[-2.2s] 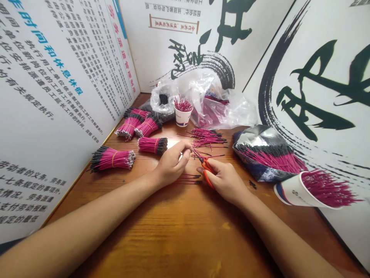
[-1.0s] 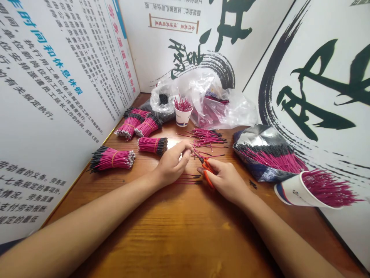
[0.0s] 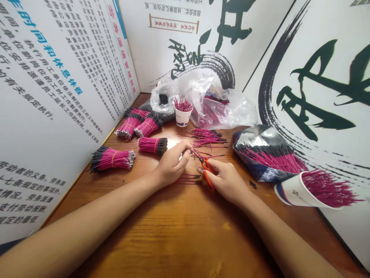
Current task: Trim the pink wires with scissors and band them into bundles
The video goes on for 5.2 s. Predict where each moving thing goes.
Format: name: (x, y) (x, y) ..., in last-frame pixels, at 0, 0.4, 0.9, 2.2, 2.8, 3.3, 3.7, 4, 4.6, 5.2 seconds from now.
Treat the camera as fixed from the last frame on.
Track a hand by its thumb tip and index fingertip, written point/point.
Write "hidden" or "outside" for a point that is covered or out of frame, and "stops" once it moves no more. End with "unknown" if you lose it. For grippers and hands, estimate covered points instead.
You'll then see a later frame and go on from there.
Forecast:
orange-handled scissors: (205, 167) (206, 166) (206, 166) (206, 166) (218, 158) (214, 163) (216, 158) (226, 153) (213, 161) (210, 164)
pink wire with black tip: (193, 152) (193, 151) (193, 152) (193, 152) (195, 175) hidden hidden hidden hidden hidden
pink wire with black tip: hidden hidden hidden hidden hidden hidden hidden hidden (201, 161) (198, 148)
left hand: (190, 151)/(192, 155) (189, 150)/(190, 154) (189, 151)/(190, 155) (190, 152)/(191, 156) (195, 172)/(193, 174) (189, 168)/(193, 170) (190, 165)/(193, 167) (192, 162)/(196, 162) (198, 161)/(198, 166) (193, 152)/(196, 154)
right hand: (199, 170)/(212, 177) (200, 169)/(211, 177) (199, 170)/(211, 178) (200, 169)/(211, 177) (216, 162)/(215, 164) (213, 168)/(214, 168) (214, 161)/(216, 162) (220, 156)/(223, 158) (205, 166)/(208, 167) (205, 166)/(210, 170)

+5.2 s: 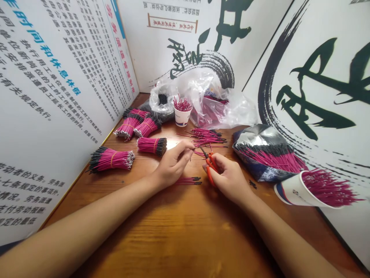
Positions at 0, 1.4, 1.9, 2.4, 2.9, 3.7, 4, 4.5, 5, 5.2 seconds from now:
right hand: (204, 166)/(210, 170) (201, 169)/(212, 176) (202, 168)/(212, 175) (200, 169)/(212, 176) (201, 169)/(212, 176) (200, 170)/(209, 177) stops

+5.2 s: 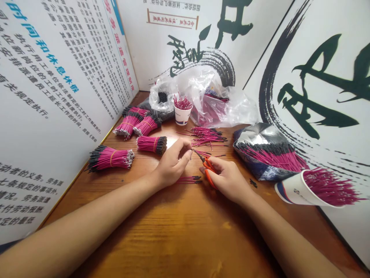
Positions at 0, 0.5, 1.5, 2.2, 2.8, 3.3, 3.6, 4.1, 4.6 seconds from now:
orange-handled scissors: (206, 165) (206, 165) (206, 165) (219, 156) (217, 159) (218, 157) (217, 161) stops
pink wire with black tip: (191, 150) (192, 150) (191, 150) (196, 176) hidden hidden hidden hidden hidden
left hand: (192, 150)/(192, 153) (191, 151)/(191, 153) (192, 151)/(191, 153) (194, 164)/(194, 166) (193, 169)/(194, 172) (193, 165)/(196, 166) (192, 163)/(193, 165) (191, 162)/(194, 164) (192, 166)/(196, 168)
right hand: (202, 168)/(210, 176) (201, 169)/(209, 177) (201, 169)/(210, 177) (215, 158)/(217, 162) (217, 161)/(217, 161) (218, 161)/(217, 160) (216, 165)/(218, 167) (217, 165)/(219, 168) (215, 167)/(220, 171)

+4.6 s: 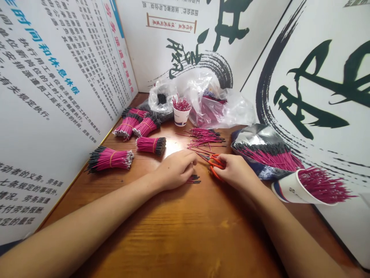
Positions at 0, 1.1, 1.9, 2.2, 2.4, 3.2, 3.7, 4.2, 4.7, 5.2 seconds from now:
orange-handled scissors: (213, 162) (212, 163) (213, 164) (216, 162) (214, 165) (212, 166) (216, 157) (214, 160) (210, 163) (205, 166)
pink wire with black tip: hidden hidden hidden hidden hidden (198, 164) (198, 151) (198, 152) (197, 151) (191, 149)
left hand: (191, 166)/(194, 168) (190, 167)/(195, 168) (190, 167)/(195, 168) (190, 166)/(194, 167) (190, 161)/(193, 161) (189, 159)/(188, 162) (188, 155)/(188, 158) (191, 157)/(190, 161) (193, 155)/(194, 158) (189, 152)/(190, 152)
right hand: (214, 167)/(218, 171) (213, 168)/(214, 170) (214, 169)/(215, 172) (216, 167)/(218, 170) (215, 170)/(217, 172) (213, 172)/(212, 172) (215, 162)/(214, 162) (211, 164)/(213, 167) (203, 165)/(211, 172) (200, 170)/(209, 177)

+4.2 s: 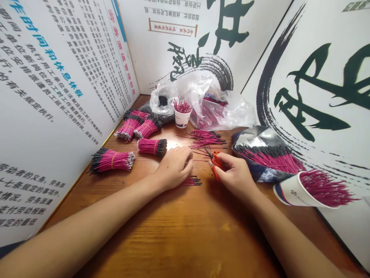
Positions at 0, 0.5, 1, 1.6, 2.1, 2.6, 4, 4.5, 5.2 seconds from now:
orange-handled scissors: (214, 161) (211, 165) (205, 168) (205, 168) (205, 168) (205, 168) (206, 168) (206, 168) (222, 156)
pink wire with black tip: (199, 154) (198, 153) (192, 151) (193, 151) (193, 151) (193, 151) (193, 151) (193, 151) (196, 178)
left hand: (192, 159)/(191, 163) (194, 157)/(195, 159) (189, 154)/(191, 154) (190, 152)/(192, 155) (190, 152)/(192, 154) (189, 152)/(192, 154) (190, 152)/(193, 155) (189, 151)/(192, 156) (193, 168)/(194, 169)
right hand: (211, 166)/(214, 169) (204, 167)/(212, 174) (201, 172)/(210, 178) (201, 171)/(210, 178) (201, 171)/(210, 178) (201, 172)/(210, 179) (200, 171)/(210, 179) (201, 171)/(211, 179) (219, 158)/(220, 161)

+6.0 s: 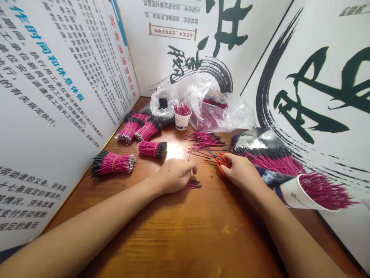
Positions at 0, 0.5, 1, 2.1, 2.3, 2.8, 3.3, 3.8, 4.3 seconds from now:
orange-handled scissors: (220, 161) (212, 165) (216, 161) (206, 170) stops
pink wire with black tip: (201, 157) (200, 164) (200, 159) (196, 154) stops
left hand: (188, 171)/(194, 175) (195, 164)/(195, 164) (194, 159)/(192, 164) (191, 158)/(193, 159) (188, 156)/(191, 157) stops
right hand: (221, 165)/(221, 165) (212, 173)/(214, 173) (213, 165)/(214, 169) (200, 173)/(210, 180) stops

